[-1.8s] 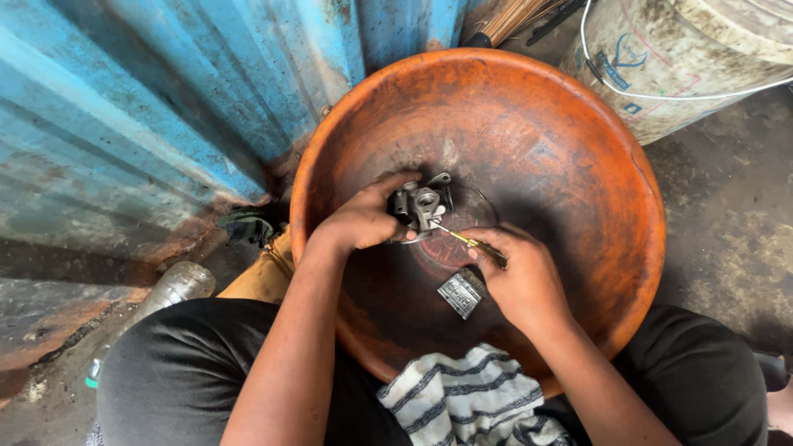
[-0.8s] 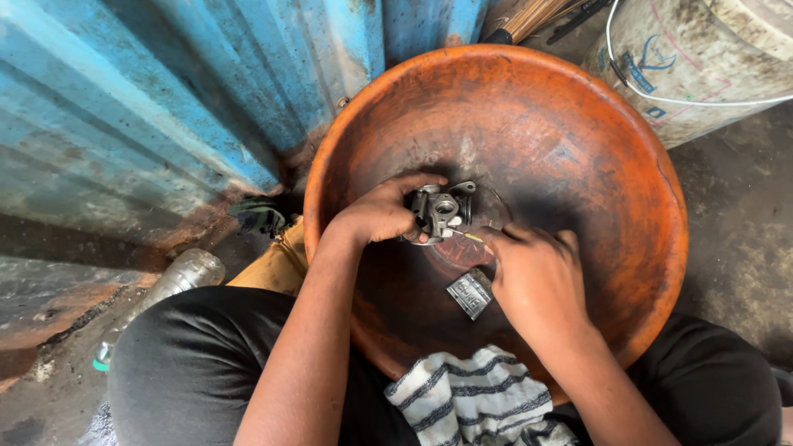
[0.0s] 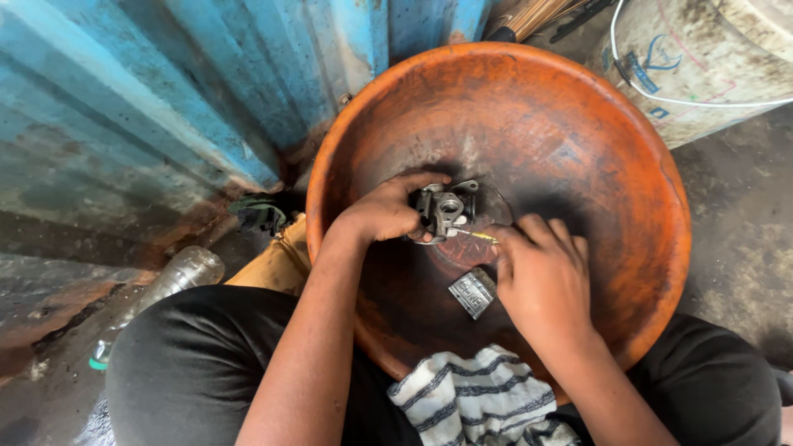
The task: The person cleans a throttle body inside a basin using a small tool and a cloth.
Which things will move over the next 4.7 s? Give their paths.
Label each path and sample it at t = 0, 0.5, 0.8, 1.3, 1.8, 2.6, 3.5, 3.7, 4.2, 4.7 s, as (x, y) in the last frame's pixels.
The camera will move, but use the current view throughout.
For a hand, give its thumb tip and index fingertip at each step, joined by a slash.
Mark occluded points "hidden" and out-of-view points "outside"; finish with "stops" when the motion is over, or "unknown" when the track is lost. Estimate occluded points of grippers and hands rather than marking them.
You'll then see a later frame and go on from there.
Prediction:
small yellow-handled screwdriver: (494, 239) (488, 243) (486, 239) (487, 240) (488, 239) (486, 243) (484, 240) (484, 244) (480, 244) (478, 232)
left hand: (425, 242)/(449, 182) (422, 238)/(447, 179) (422, 239)/(447, 179) (426, 242)/(448, 179) (423, 240)/(447, 180) (424, 242)/(448, 181) (423, 244)/(447, 182) (423, 243)/(446, 181) (421, 243)/(445, 182) (435, 241)/(432, 180)
right hand: (506, 258)/(495, 236) (495, 258)/(486, 235) (493, 255)/(487, 234) (491, 259)/(488, 234) (492, 254)/(486, 233) (490, 260)/(488, 237) (488, 260)/(488, 236) (487, 259)/(492, 241) (480, 253)/(488, 241) (483, 241)/(479, 220)

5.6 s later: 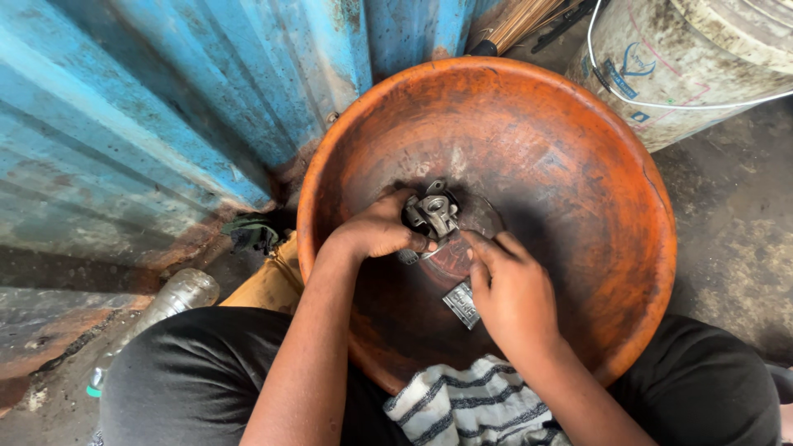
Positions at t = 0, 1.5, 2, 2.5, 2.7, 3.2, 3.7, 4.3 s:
metal throttle body: (430, 217) (428, 219) (426, 217) (429, 218) (432, 216) (431, 209) (428, 229) (429, 237)
small yellow-handled screwdriver: (470, 238) (494, 226) (499, 221) (521, 210) (550, 209) (498, 245) (481, 256) (477, 254)
left hand: (432, 252)/(412, 192) (432, 253)/(421, 202) (429, 250)/(420, 201) (431, 249)/(421, 198) (437, 243)/(428, 187) (444, 214)/(430, 182) (456, 215)/(416, 203) (462, 212)/(426, 211)
right hand: (475, 256)/(465, 231) (494, 235)/(495, 225) (503, 228)/(501, 223) (524, 221)/(523, 211) (557, 209)/(555, 207) (499, 258)/(496, 244) (480, 265)/(482, 250) (477, 262)/(475, 244)

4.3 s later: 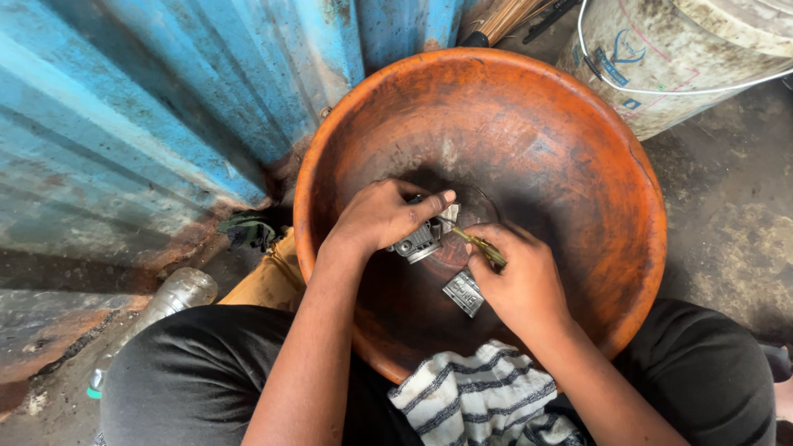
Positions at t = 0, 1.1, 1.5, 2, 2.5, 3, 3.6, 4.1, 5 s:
left hand: (455, 199)/(420, 200) (449, 194)/(421, 204) (445, 192)/(423, 202) (446, 197)/(422, 203) (444, 195)/(418, 204) (443, 201)/(423, 203) (446, 199)/(421, 204) (444, 198)/(418, 204) (423, 203)/(445, 200)
right hand: (472, 248)/(470, 230) (477, 251)/(474, 243) (473, 243)/(470, 231) (474, 256)/(474, 246) (476, 244)/(472, 229) (471, 254)/(472, 244) (477, 249)/(472, 242) (473, 248)/(467, 231) (479, 266)/(474, 251)

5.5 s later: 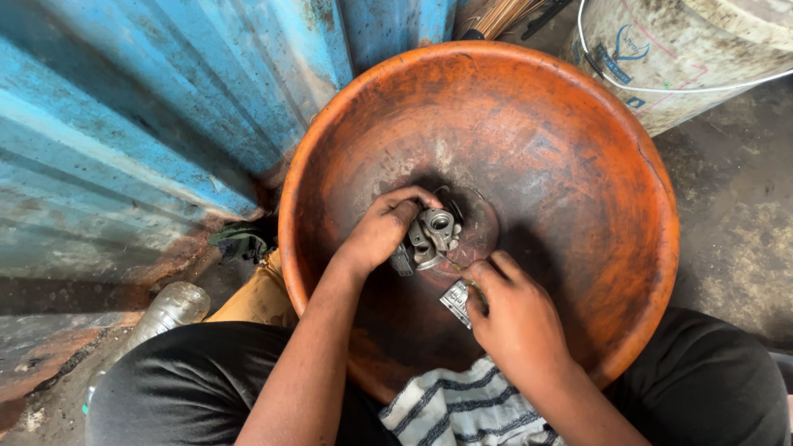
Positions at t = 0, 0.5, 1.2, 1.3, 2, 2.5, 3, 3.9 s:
metal throttle body: (426, 237) (435, 241) (424, 232) (421, 232) (412, 228) (413, 233) (419, 233) (420, 233)
small yellow-handled screwdriver: (466, 271) (464, 270) (452, 257) (449, 256) (456, 253) (454, 266) (456, 264) (437, 248)
left hand: (413, 209)/(437, 210) (420, 217)/(441, 215) (415, 196)/(425, 198) (415, 200)/(419, 202) (405, 198)/(414, 199) (409, 205)/(419, 205) (407, 215)/(424, 208) (406, 211)/(425, 207)
right hand: (469, 294)/(472, 277) (465, 292)/(465, 281) (454, 267)/(457, 263) (450, 267)/(451, 256) (459, 259)/(465, 257) (457, 275)/(462, 269) (462, 279)/(462, 268) (439, 257)/(448, 253)

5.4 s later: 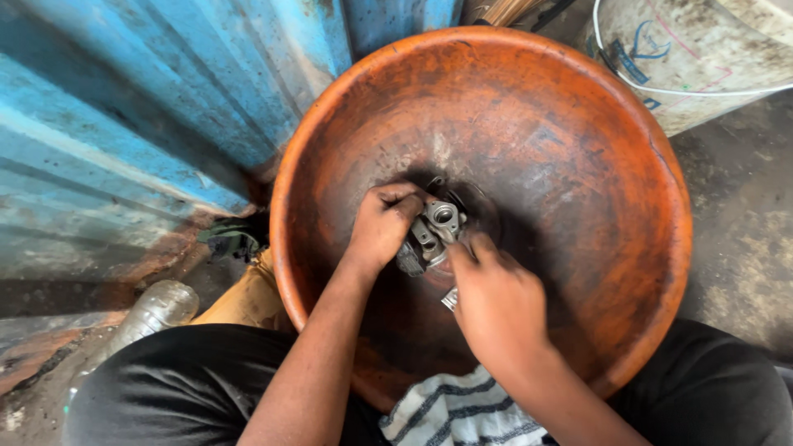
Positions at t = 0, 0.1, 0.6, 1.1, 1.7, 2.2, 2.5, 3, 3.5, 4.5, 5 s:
metal throttle body: (431, 230) (433, 235) (433, 235) (437, 235) (439, 229) (460, 226) (455, 227) (461, 225) (476, 221) (463, 211) (476, 236)
small yellow-handled screwdriver: (452, 251) hidden hidden hidden hidden (495, 225) (496, 227) (513, 216) (529, 203) (510, 198) (536, 201)
left hand: (416, 204)/(434, 206) (419, 204)/(433, 208) (404, 192)/(432, 208) (414, 191)/(435, 202) (421, 189)/(427, 219) (447, 176)/(434, 151) (429, 173)/(431, 155) (421, 156)/(437, 148) (351, 137)/(367, 132) (352, 141)/(366, 141) (389, 153)/(393, 153)
right hand: (468, 288)/(456, 250) (470, 282)/(460, 261) (458, 259)/(456, 247) (469, 262)/(469, 261) (488, 230)/(487, 223) (471, 245)/(467, 211) (481, 248)/(480, 240) (475, 231)/(487, 226) (513, 217)/(526, 210) (501, 212)/(512, 203) (513, 223)/(521, 217)

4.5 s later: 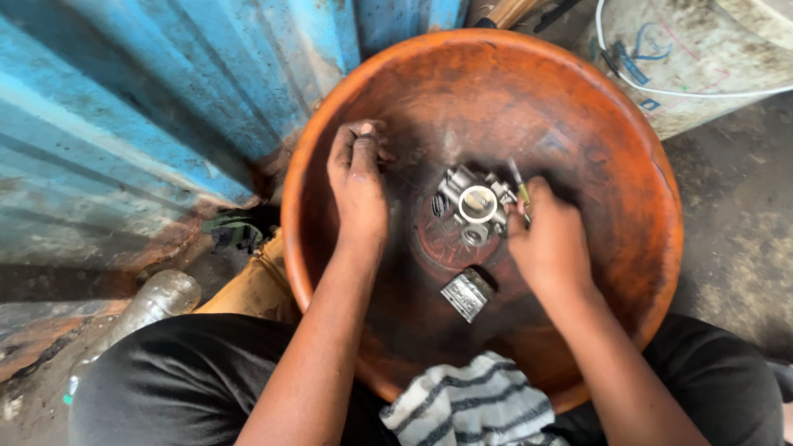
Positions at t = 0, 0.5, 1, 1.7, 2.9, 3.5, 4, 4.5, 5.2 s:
metal throttle body: (475, 206) (485, 232) (502, 218) (480, 194) (462, 174) (481, 190) (480, 189) (490, 191) (403, 154)
small yellow-handled screwdriver: (523, 195) (546, 199) (574, 201) (557, 188) (498, 223) (513, 216) (516, 211) (531, 209) (554, 205)
left hand: (369, 131)/(382, 132) (405, 145)/(408, 145) (483, 179)/(477, 183) (455, 182)/(462, 167) (427, 198)/(434, 152) (488, 209)/(459, 166) (496, 215)/(460, 161) (507, 220)/(463, 162) (361, 141)/(399, 135)
right hand: (513, 208)/(524, 199) (522, 220)/(531, 214) (541, 188)/(538, 206) (555, 201)/(553, 180) (500, 233)/(508, 222) (512, 227)/(522, 223) (512, 217)/(520, 212) (514, 230)/(518, 214) (551, 214)/(551, 207)

